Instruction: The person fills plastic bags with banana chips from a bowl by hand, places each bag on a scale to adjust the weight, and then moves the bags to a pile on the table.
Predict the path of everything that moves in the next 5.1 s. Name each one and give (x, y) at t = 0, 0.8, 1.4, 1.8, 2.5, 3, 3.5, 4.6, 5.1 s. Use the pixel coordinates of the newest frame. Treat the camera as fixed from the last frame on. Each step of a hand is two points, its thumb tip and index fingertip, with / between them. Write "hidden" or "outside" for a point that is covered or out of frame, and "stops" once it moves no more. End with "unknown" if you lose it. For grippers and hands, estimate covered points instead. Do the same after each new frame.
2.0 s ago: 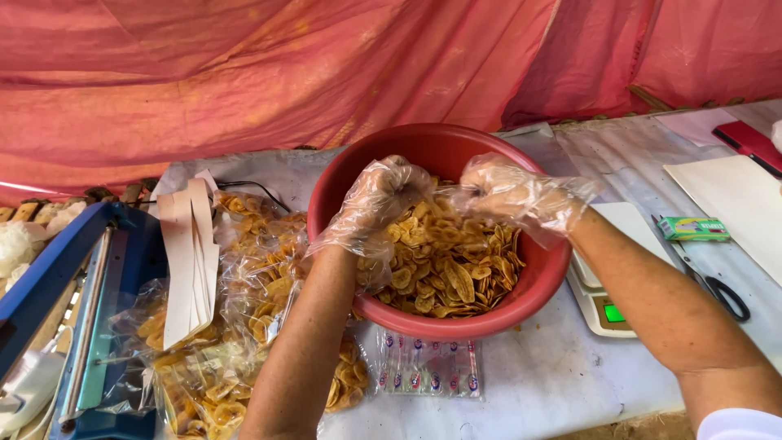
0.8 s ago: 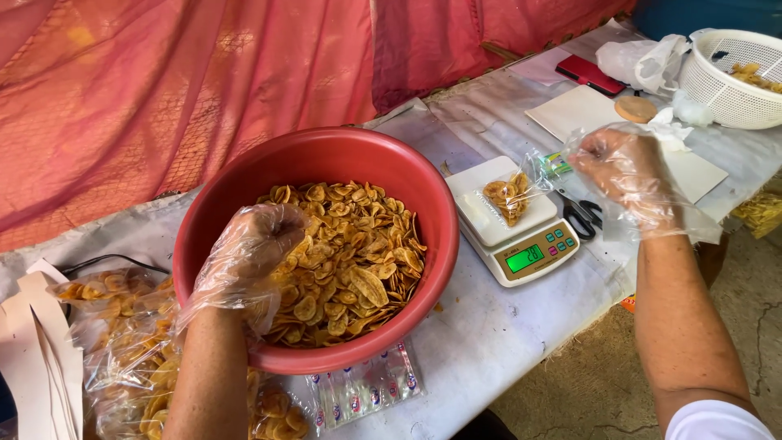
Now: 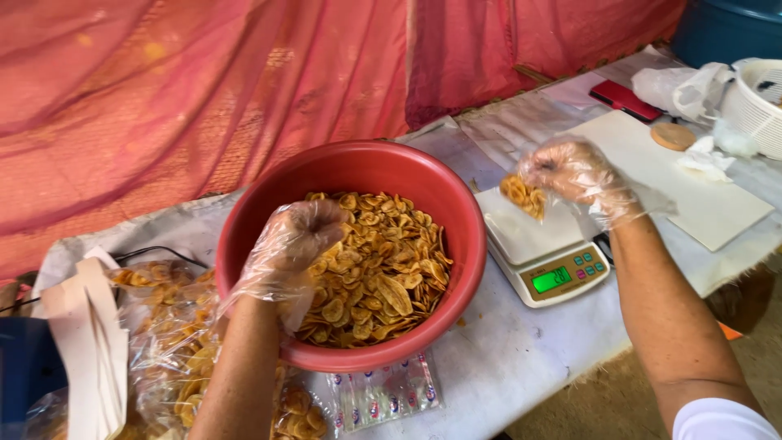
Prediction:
small clear bag of banana chips: (524, 193) (341, 238) (334, 226) (481, 189) (535, 227) (535, 227) (521, 207) (202, 263) (172, 264)
left hand: (337, 237)/(338, 224) (353, 270)/(362, 231) (340, 261)/(344, 228) (339, 246)/(342, 221) (343, 257)/(347, 234) (350, 255)/(351, 236) (345, 248)/(339, 200) (207, 275)/(194, 260) (194, 296)/(184, 306)
right hand: (529, 182)/(530, 176) (349, 227)/(348, 218) (363, 220)/(351, 177) (496, 173)/(503, 173) (605, 176)/(610, 171) (611, 183)/(624, 179) (512, 194)/(512, 194) (389, 253)/(387, 247) (398, 261)/(392, 244)

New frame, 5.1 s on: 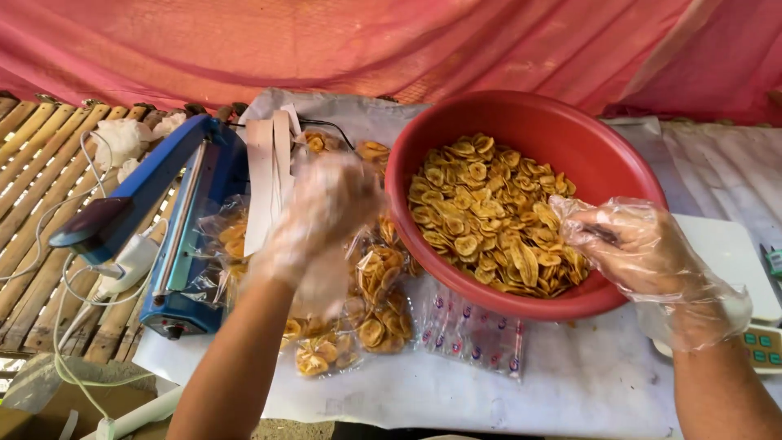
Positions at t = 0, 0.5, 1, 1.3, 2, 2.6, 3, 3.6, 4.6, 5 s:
clear plastic bag: hidden hidden hidden hidden (451, 319) (480, 212) (538, 174) (548, 157) (521, 150) (518, 169)
left hand: (376, 191)/(364, 197) (420, 295)/(417, 286) (413, 280)/(411, 275) (438, 330)/(429, 321) (424, 306)/(432, 306) (426, 199)/(425, 203) (493, 111)/(507, 143) (526, 141)/(525, 141) (508, 130)/(502, 132) (518, 151)/(509, 153)
right hand: (573, 242)/(572, 222) (574, 340)/(571, 316) (571, 341)/(567, 318) (577, 353)/(562, 326) (516, 376)/(505, 321) (552, 245)/(570, 183) (578, 145)/(572, 147) (613, 109)/(624, 109) (547, 147)/(546, 155) (575, 152)/(569, 122)

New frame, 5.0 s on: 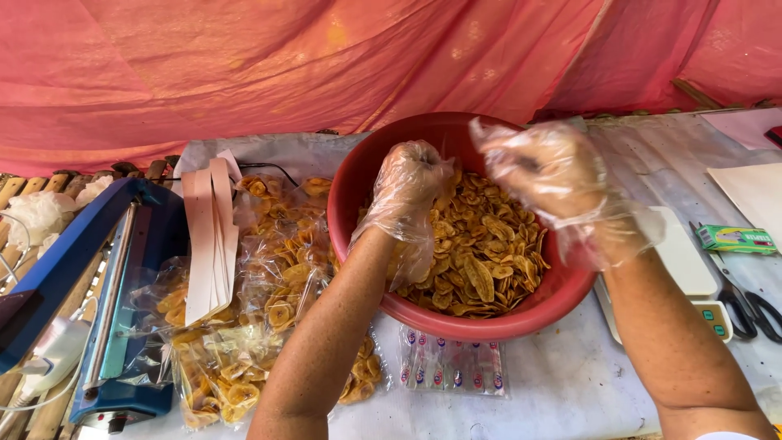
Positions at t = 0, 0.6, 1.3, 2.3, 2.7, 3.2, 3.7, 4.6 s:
clear plastic bag: (452, 183) (464, 187) (469, 196) (462, 204) (459, 201) (457, 201) (455, 196) (472, 207)
handful of banana chips: hidden hidden hidden hidden (507, 198) hidden hidden (530, 177)
left hand: (449, 167)/(442, 170) (457, 170)/(447, 173) (463, 176)/(443, 181) (469, 184)/(451, 188) (459, 178)/(447, 188) (455, 175)/(451, 194) (449, 174)/(444, 189) (459, 171)/(448, 174)
right hand: (495, 164)/(485, 138) (485, 183)/(479, 156) (503, 202)/(507, 165) (505, 263)/(493, 253) (508, 209)/(503, 201) (492, 260)/(521, 237) (531, 276)/(527, 262) (535, 168)/(536, 154)

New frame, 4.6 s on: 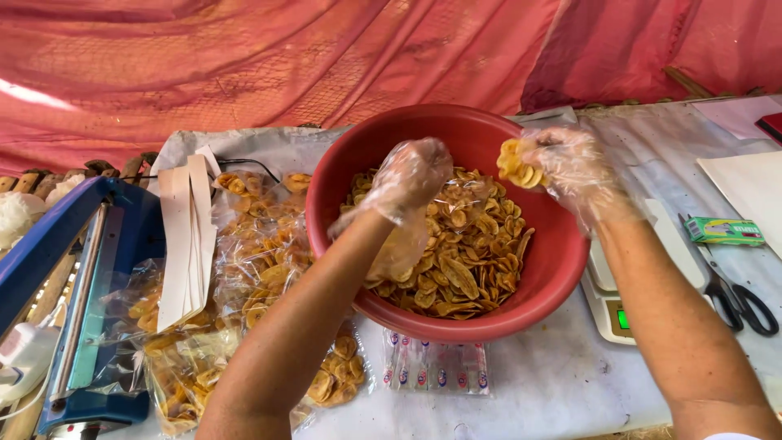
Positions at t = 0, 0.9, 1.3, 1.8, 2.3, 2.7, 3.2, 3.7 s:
clear plastic bag: (462, 196) (451, 198) (429, 199) (430, 207) (437, 203) stops
handful of banana chips: (519, 165) (516, 174) (456, 226) (459, 235) (478, 240) (463, 209) (464, 211) hidden
left hand: (449, 160)/(438, 163) (435, 186)/(437, 182) (416, 183)/(415, 181) (422, 190)/(425, 181) (416, 181)/(417, 191) (438, 188)/(434, 194) (439, 201)/(440, 202) (427, 199)/(424, 203)
right hand: (525, 155)/(525, 142) (523, 165)/(523, 155) (466, 226)/(441, 199) (465, 232)/(431, 190) (473, 240)/(454, 208) (461, 199)/(441, 167) (456, 199)/(447, 168) (434, 176)/(434, 147)

